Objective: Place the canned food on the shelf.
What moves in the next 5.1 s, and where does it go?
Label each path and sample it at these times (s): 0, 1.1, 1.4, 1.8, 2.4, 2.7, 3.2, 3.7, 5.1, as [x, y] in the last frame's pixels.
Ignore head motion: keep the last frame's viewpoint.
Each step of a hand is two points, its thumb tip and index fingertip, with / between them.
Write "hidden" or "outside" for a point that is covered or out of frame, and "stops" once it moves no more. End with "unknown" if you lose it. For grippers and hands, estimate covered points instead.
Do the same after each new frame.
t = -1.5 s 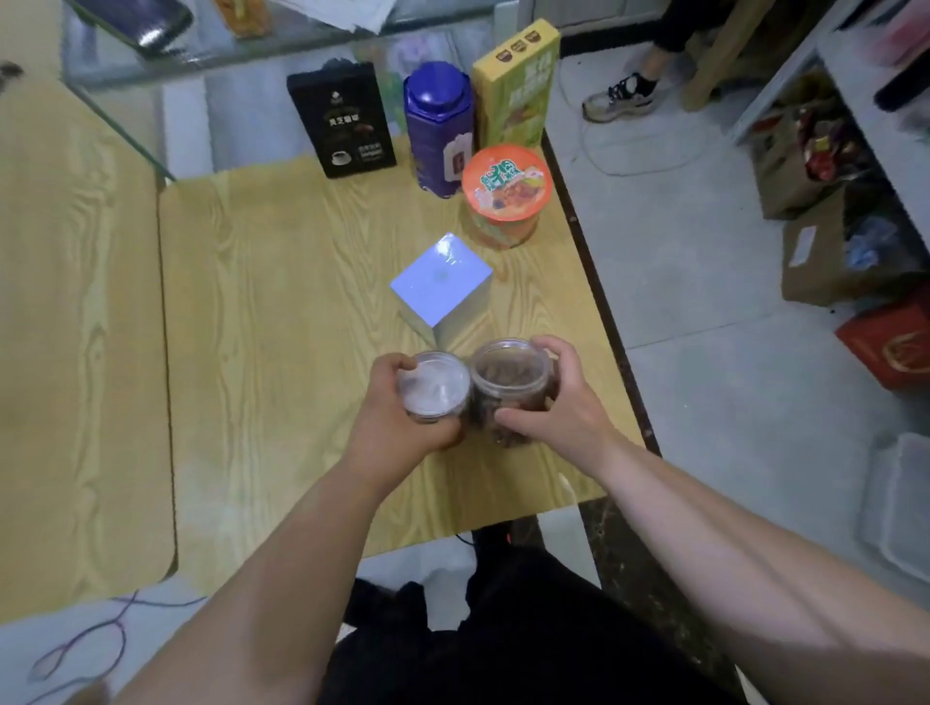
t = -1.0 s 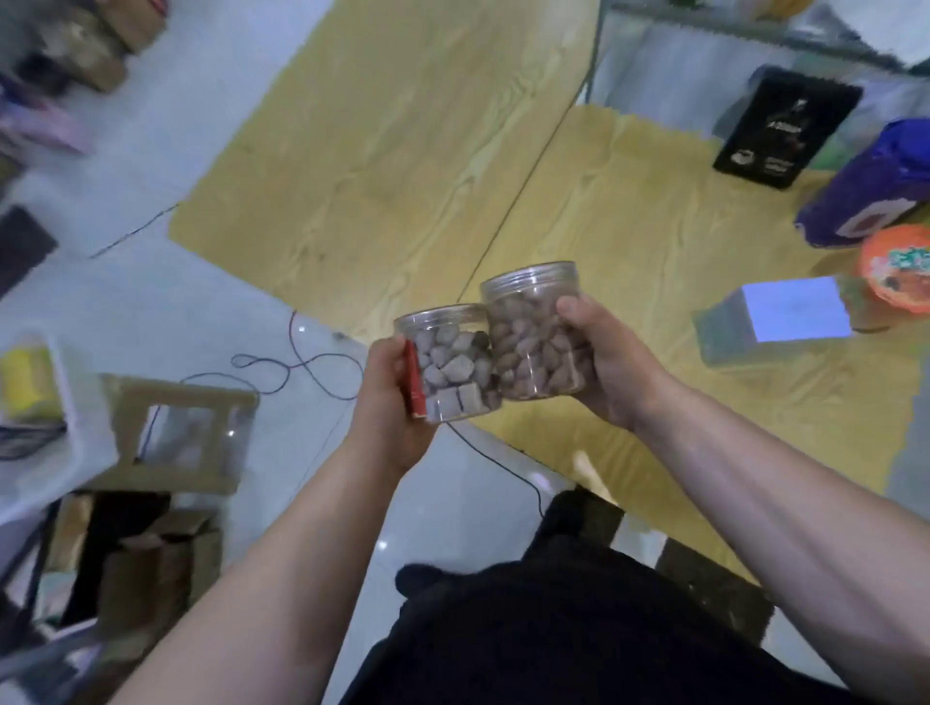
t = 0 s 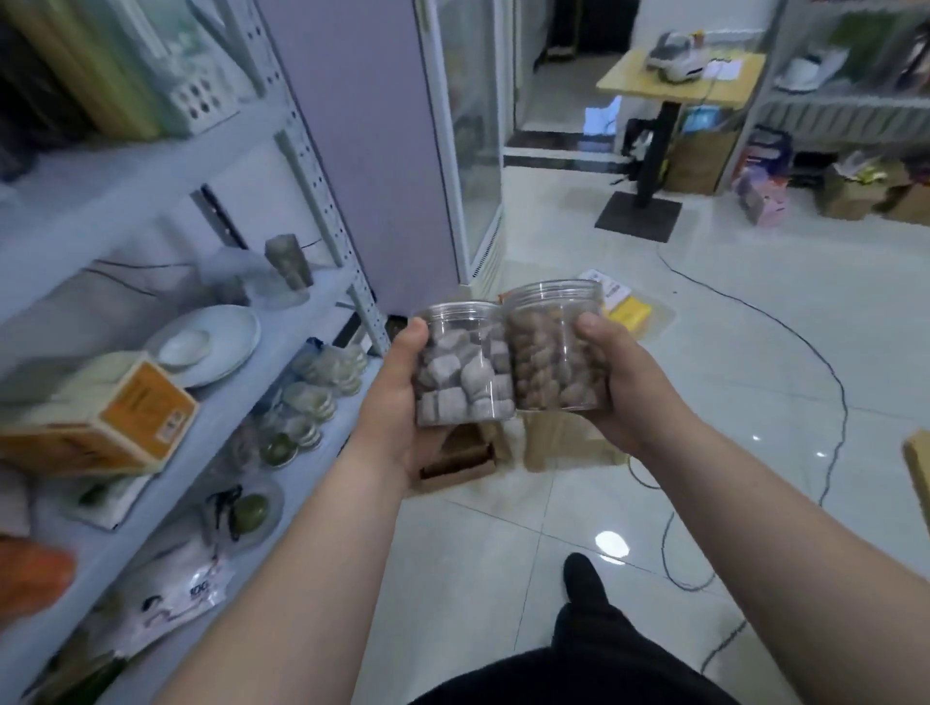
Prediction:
clear jar of pale cubes with red label: [462, 363] [95, 204] [18, 110] outside outside outside [9, 131] [3, 125] hidden
clear jar of brown balls: [555, 346] [174, 159] [54, 57] [40, 103] [44, 88] [49, 84] [40, 72] [40, 72] hidden
left hand: [435, 321]/[482, 327] [93, 186]/[12, 175] [80, 138]/[5, 108] [46, 174]/outside [50, 187]/outside [58, 188]/outside [60, 183]/outside [68, 182]/[2, 154] [386, 224]/[374, 182]
right hand: [576, 325]/[531, 325] [157, 164]/[135, 111] [44, 69]/[49, 12] [66, 134]/[22, 89] [90, 151]/[30, 104] [86, 146]/[36, 92] [54, 147]/[12, 101] [76, 166]/[28, 143] [424, 231]/[407, 190]

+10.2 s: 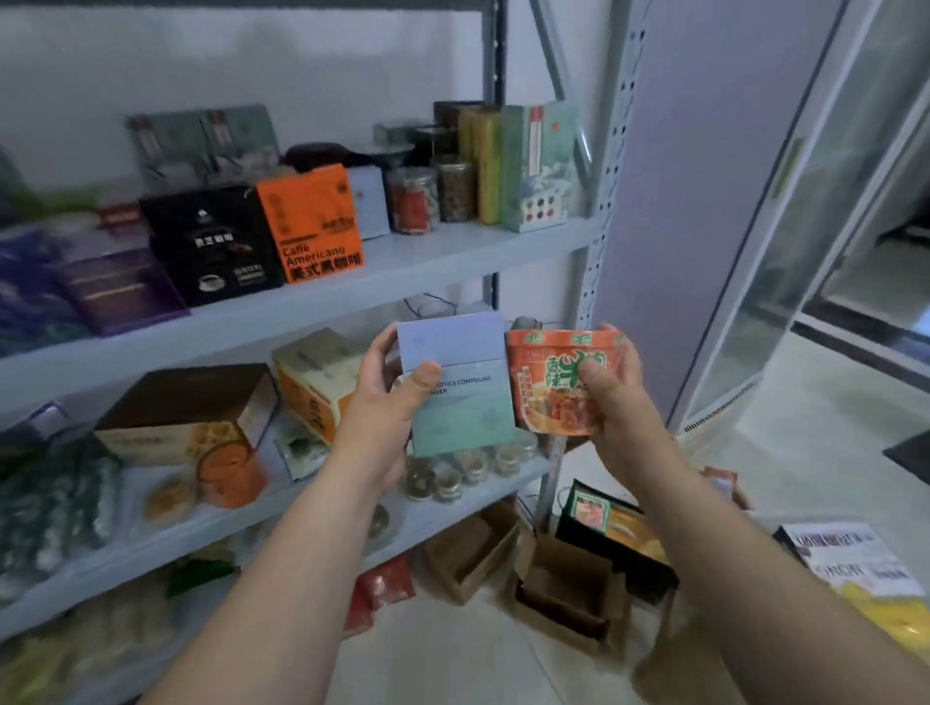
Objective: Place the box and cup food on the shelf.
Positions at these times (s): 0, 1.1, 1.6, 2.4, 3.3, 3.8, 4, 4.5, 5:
lavender and teal box: [458, 384] [426, 214] [408, 211] [403, 211] [403, 211] hidden hidden hidden hidden
orange instant noodle cup: [561, 381] [492, 213] [463, 206] [458, 202] [458, 202] hidden hidden hidden hidden
left hand: [445, 356]/[407, 328] [402, 233]/[392, 179] [400, 215]/[403, 155] [410, 226]/[410, 154] [550, 372]/[555, 320] [760, 648]/[808, 581] outside unknown
right hand: [572, 366]/[588, 331] [477, 218]/[509, 182] [460, 220]/[472, 185] [459, 226]/[465, 176] [581, 387]/[593, 340] outside/[883, 672] outside unknown

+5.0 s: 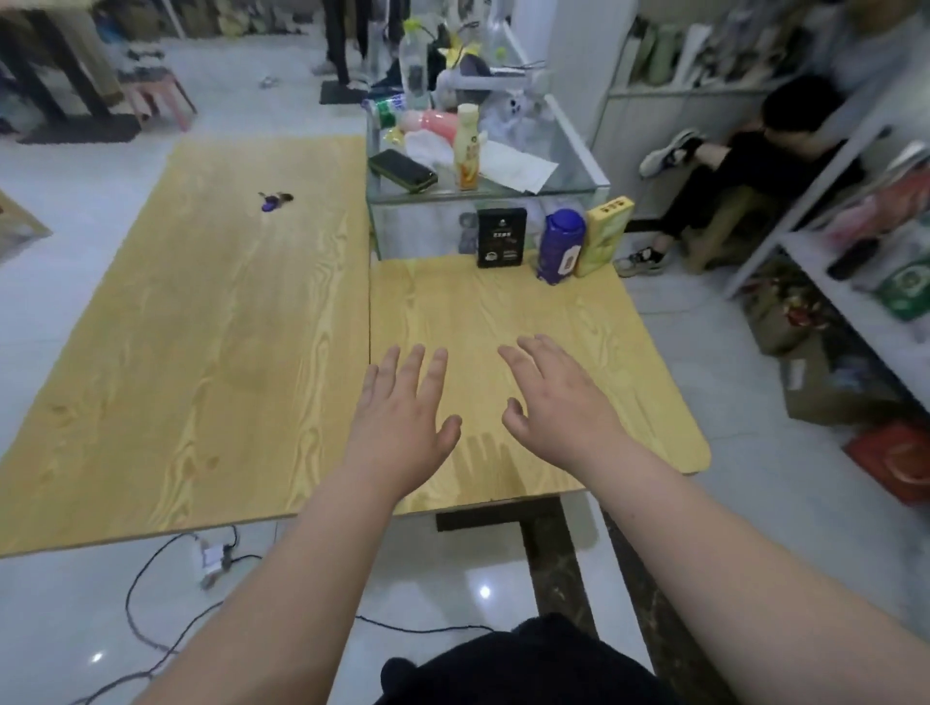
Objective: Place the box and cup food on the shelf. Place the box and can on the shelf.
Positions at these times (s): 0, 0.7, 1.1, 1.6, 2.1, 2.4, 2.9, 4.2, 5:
dark blue hexagonal tin: [559, 244] [559, 244] [559, 244] [564, 253] [474, 330] [365, 417] hidden hidden hidden
green and yellow vegetable powder box: [604, 235] [604, 235] [604, 235] [598, 260] [529, 294] [421, 349] outside hidden hidden
left hand: [459, 410]/[438, 342] [546, 314]/[531, 270] [572, 261]/[538, 228] [579, 277]/[555, 244] [489, 323]/[465, 325] [373, 413]/[359, 411] unknown
right hand: [514, 403]/[510, 349] [601, 307]/[603, 277] [611, 253]/[639, 229] [597, 278]/[596, 254] [538, 299]/[536, 296] [440, 344]/[429, 342] outside unknown

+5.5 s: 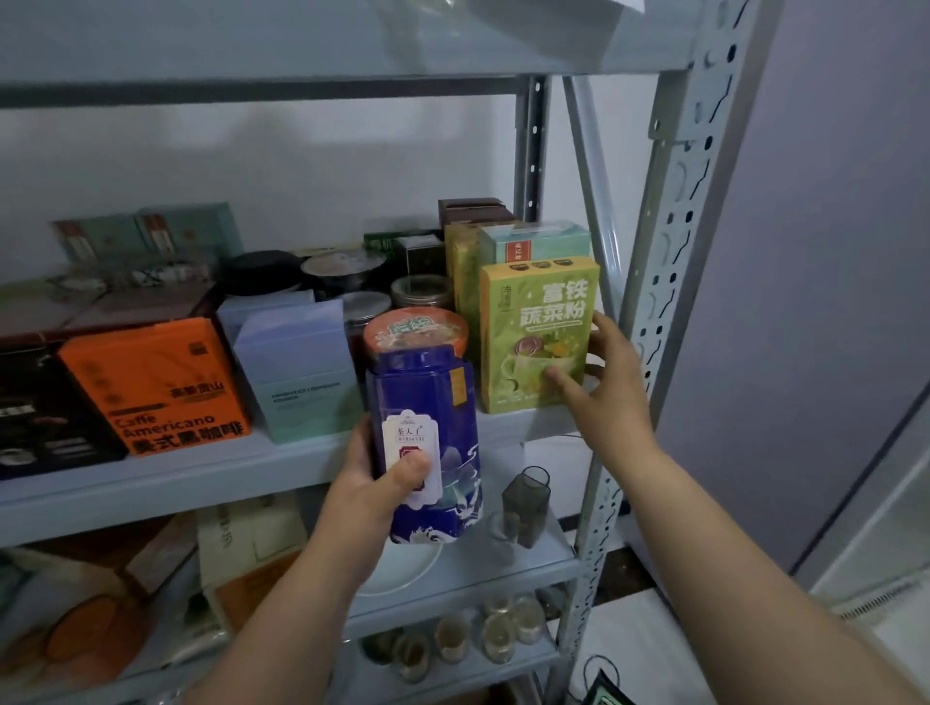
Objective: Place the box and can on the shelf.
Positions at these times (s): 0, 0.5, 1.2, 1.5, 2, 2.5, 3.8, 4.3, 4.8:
dark blue hexagonal tin: [426, 443] [432, 439] [383, 443] [330, 454] [304, 446] [399, 277] [426, 262] stops
left hand: [438, 458]/[408, 408] [460, 451]/[416, 405] [400, 462]/[361, 410] [339, 472]/[301, 421] [339, 475]/[254, 406] [336, 393]/[284, 305] [330, 407]/[301, 315] [339, 444]/[319, 350] outside/[545, 643]
right hand: [546, 369]/[579, 315] [535, 383]/[563, 307] [492, 384]/[504, 321] [451, 386]/[463, 332] [276, 458]/[303, 322] [350, 263]/[402, 151] [397, 307]/[422, 183] [399, 441]/[429, 347] outside

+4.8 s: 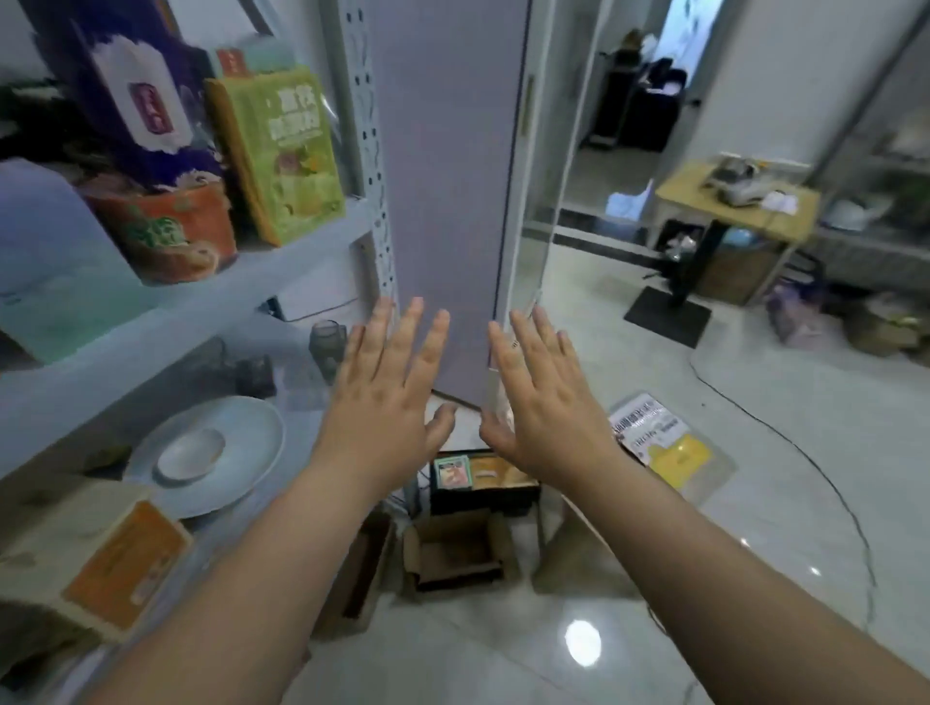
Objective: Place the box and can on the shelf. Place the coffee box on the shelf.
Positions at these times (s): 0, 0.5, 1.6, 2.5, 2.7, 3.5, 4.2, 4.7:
left hand: [447, 398]/[434, 312] outside unknown
right hand: [487, 409]/[498, 324] outside unknown

